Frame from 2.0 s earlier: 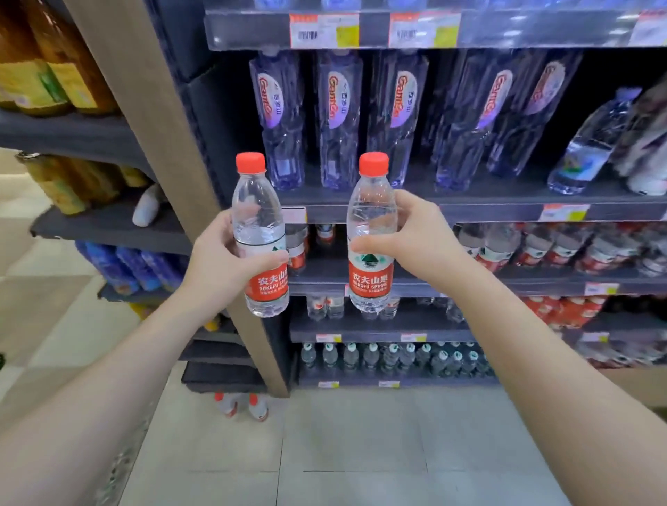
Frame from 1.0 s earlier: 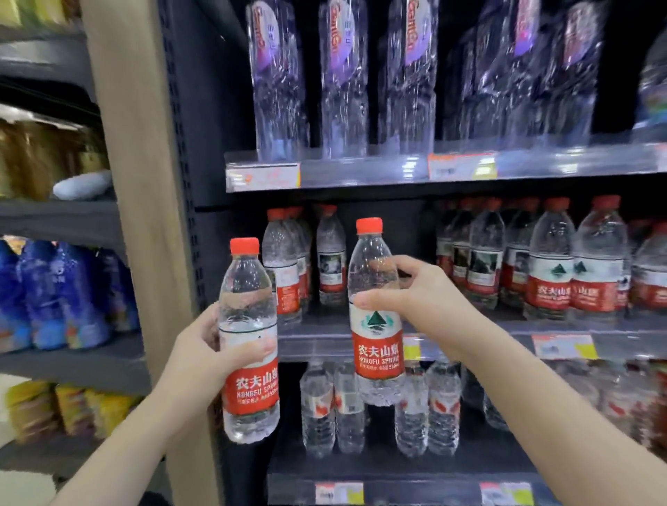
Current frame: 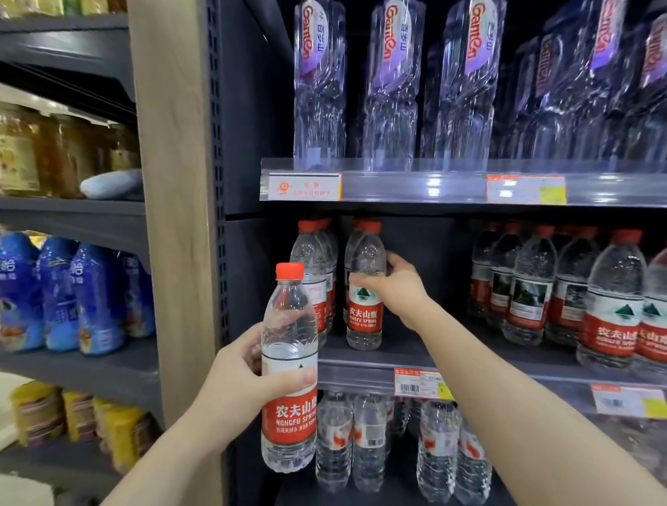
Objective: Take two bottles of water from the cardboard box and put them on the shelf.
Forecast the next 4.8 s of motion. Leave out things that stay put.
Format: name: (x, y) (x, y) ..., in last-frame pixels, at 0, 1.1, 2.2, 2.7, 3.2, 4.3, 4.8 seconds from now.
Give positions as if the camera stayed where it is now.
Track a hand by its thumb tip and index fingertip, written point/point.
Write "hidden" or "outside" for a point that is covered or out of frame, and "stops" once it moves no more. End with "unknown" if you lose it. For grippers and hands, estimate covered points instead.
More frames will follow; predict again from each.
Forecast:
red-capped water bottle: (366, 286) (372, 254) hidden hidden hidden hidden hidden
red-capped water bottle: (289, 369) (352, 319) (362, 291) (360, 290) (362, 288) (380, 270) (380, 270)
left hand: (312, 382)/(304, 320) (371, 332)/(340, 298) (364, 330)/(350, 274) (353, 325)/(342, 279) (349, 326)/(345, 280) (534, 423)/(494, 350) unknown
right hand: (350, 281)/(370, 260) (371, 346)/(355, 302) (356, 310)/(370, 268) (352, 308)/(372, 267) (350, 310)/(374, 269) (610, 381)/(558, 325) unknown

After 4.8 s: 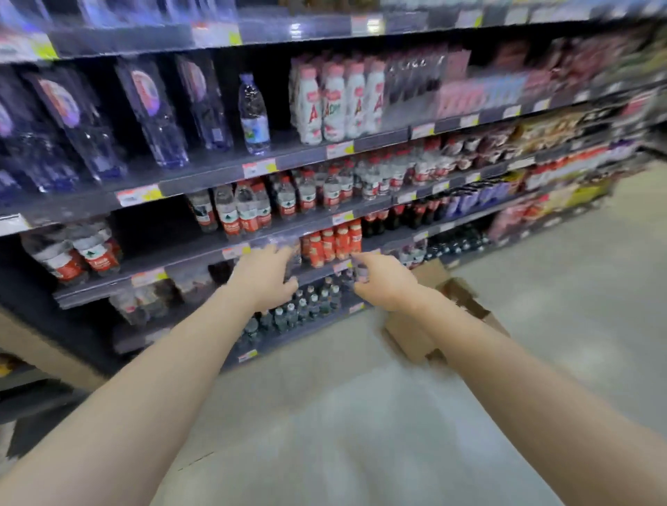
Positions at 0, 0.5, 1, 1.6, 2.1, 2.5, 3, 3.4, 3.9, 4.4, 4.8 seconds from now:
red-capped water bottle: hidden (454, 305) (454, 305) (454, 305) (454, 305) (454, 305) (448, 311) (448, 308) (440, 267) (469, 166) (549, 76)
red-capped water bottle: hidden (417, 331) (417, 331) (417, 331) (417, 331) (416, 331) (418, 332) (422, 324) (424, 280) (434, 186) (527, 92)
left hand: (298, 277)/(293, 251) (467, 291)/(450, 270) (474, 226)/(458, 219) (468, 266)/(457, 271) (435, 308)/(427, 310) (422, 324)/(407, 319) (425, 321)/(411, 326) (431, 318)/(417, 315) (436, 277)/(420, 271) (449, 190)/(432, 172) (540, 96)/(517, 67)
right hand: (358, 283)/(356, 259) (578, 294)/(565, 277) (546, 230)/(535, 222) (500, 253)/(500, 256) (464, 292)/(462, 293) (456, 303)/(458, 301) (443, 311)/(450, 308) (443, 307)/(445, 303) (441, 270)/(437, 260) (473, 169)/(463, 153) (574, 69)/(540, 37)

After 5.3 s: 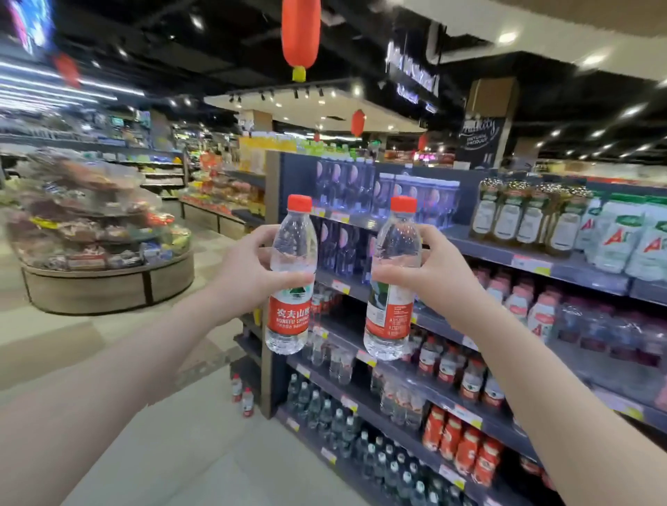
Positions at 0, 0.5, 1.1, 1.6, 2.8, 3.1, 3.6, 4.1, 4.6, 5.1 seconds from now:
red-capped water bottle: (393, 279) (211, 219) (219, 203) (249, 226) (299, 309) (304, 305) (305, 306) (313, 301) (318, 298) (315, 296)
red-capped water bottle: (292, 275) (174, 228) (200, 217) (246, 236) (293, 317) (297, 318) (292, 320) (291, 320) (293, 317) (298, 317)
left hand: (311, 280)/(300, 235) (191, 234)/(179, 200) (208, 220)/(207, 201) (251, 241)/(254, 228) (296, 319)/(303, 305) (299, 321)/(306, 307) (296, 325)/(301, 311) (294, 326)/(301, 311) (297, 324)/(302, 308) (302, 323)/(308, 305)
right hand: (373, 271)/(393, 233) (232, 231)/(246, 205) (234, 216)/(246, 200) (267, 245)/(280, 234) (323, 303)/(331, 297) (325, 300)/(338, 291) (329, 305)/(339, 294) (337, 299)/(344, 290) (343, 296)/(352, 286) (336, 297)/(358, 289)

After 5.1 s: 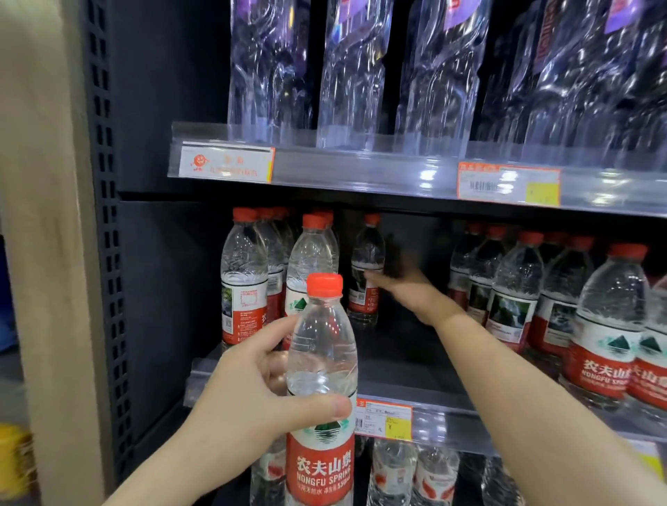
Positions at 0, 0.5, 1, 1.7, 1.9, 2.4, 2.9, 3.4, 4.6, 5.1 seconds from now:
red-capped water bottle: (321, 402) (400, 334) (388, 296) (371, 287) (372, 288) (371, 285) (370, 284) (384, 287) stops
left hand: (348, 425)/(330, 320) (421, 324)/(381, 290) (372, 328)/(365, 290) (365, 329)/(352, 299) (371, 326)/(355, 316) (366, 323)/(355, 308) (363, 323)/(354, 304) (368, 313)/(358, 297) unknown
right hand: (360, 277)/(385, 252) (400, 364)/(401, 280) (369, 322)/(392, 276) (363, 316)/(379, 271) (363, 315)/(382, 272) (361, 310)/(381, 269) (360, 309)/(381, 269) (403, 334)/(414, 294) unknown

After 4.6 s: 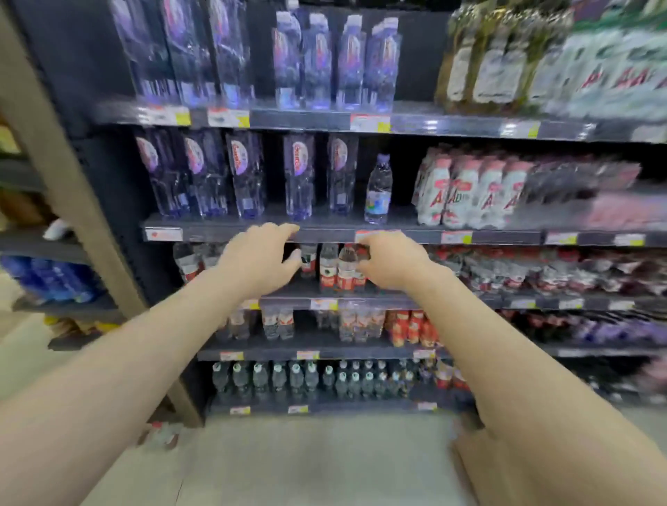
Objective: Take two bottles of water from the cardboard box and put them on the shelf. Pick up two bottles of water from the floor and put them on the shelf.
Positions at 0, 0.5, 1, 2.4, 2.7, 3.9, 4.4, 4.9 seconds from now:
red-capped water bottle: (166, 435) (166, 435) (166, 435) (166, 435) (166, 435) (127, 426) outside outside
red-capped water bottle: hidden (137, 433) (137, 433) (137, 433) (137, 433) (104, 437) outside outside
left hand: (301, 250)/(295, 224) (306, 163)/(286, 123) (8, 210)/(9, 168) (52, 410)/(50, 402) (80, 436)/(78, 424) (104, 438)/(102, 429) outside outside
right hand: (357, 261)/(360, 252) (492, 199)/(478, 166) (224, 196)/(239, 186) (102, 396)/(115, 395) (118, 422)/(141, 410) (113, 433)/(126, 420) outside outside

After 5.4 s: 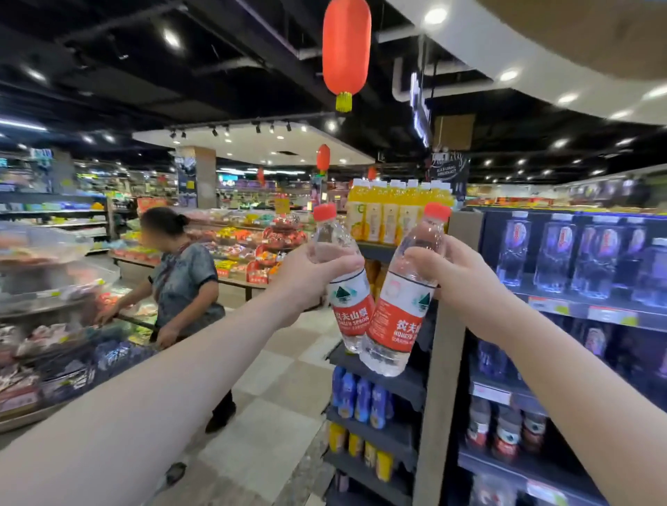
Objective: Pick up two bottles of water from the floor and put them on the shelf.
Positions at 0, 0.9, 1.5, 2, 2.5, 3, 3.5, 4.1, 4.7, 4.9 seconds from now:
red-capped water bottle: (405, 292) outside (638, 413) (595, 492) (565, 471) (548, 449) (540, 438) (539, 433) hidden hidden
red-capped water bottle: (345, 280) (585, 308) (562, 396) (535, 462) (531, 473) (515, 478) (521, 499) (530, 492) (542, 451) (541, 444)
left hand: (362, 259)/(351, 255) outside/(628, 285) (614, 394)/(585, 377) (581, 484)/(555, 456) (564, 479)/(547, 461) (542, 478)/(532, 462) (542, 492)/(540, 481) (552, 487)/(550, 477) (570, 453)/(563, 445) (559, 454)/(544, 443)
right hand: (404, 250)/(403, 240) outside (637, 397)/(627, 379) (594, 488)/(586, 463) (563, 458)/(561, 443) (542, 435)/(547, 428) (536, 426)/(543, 413) (531, 438)/(548, 414) (542, 467)/(544, 448) (542, 460)/(544, 441)

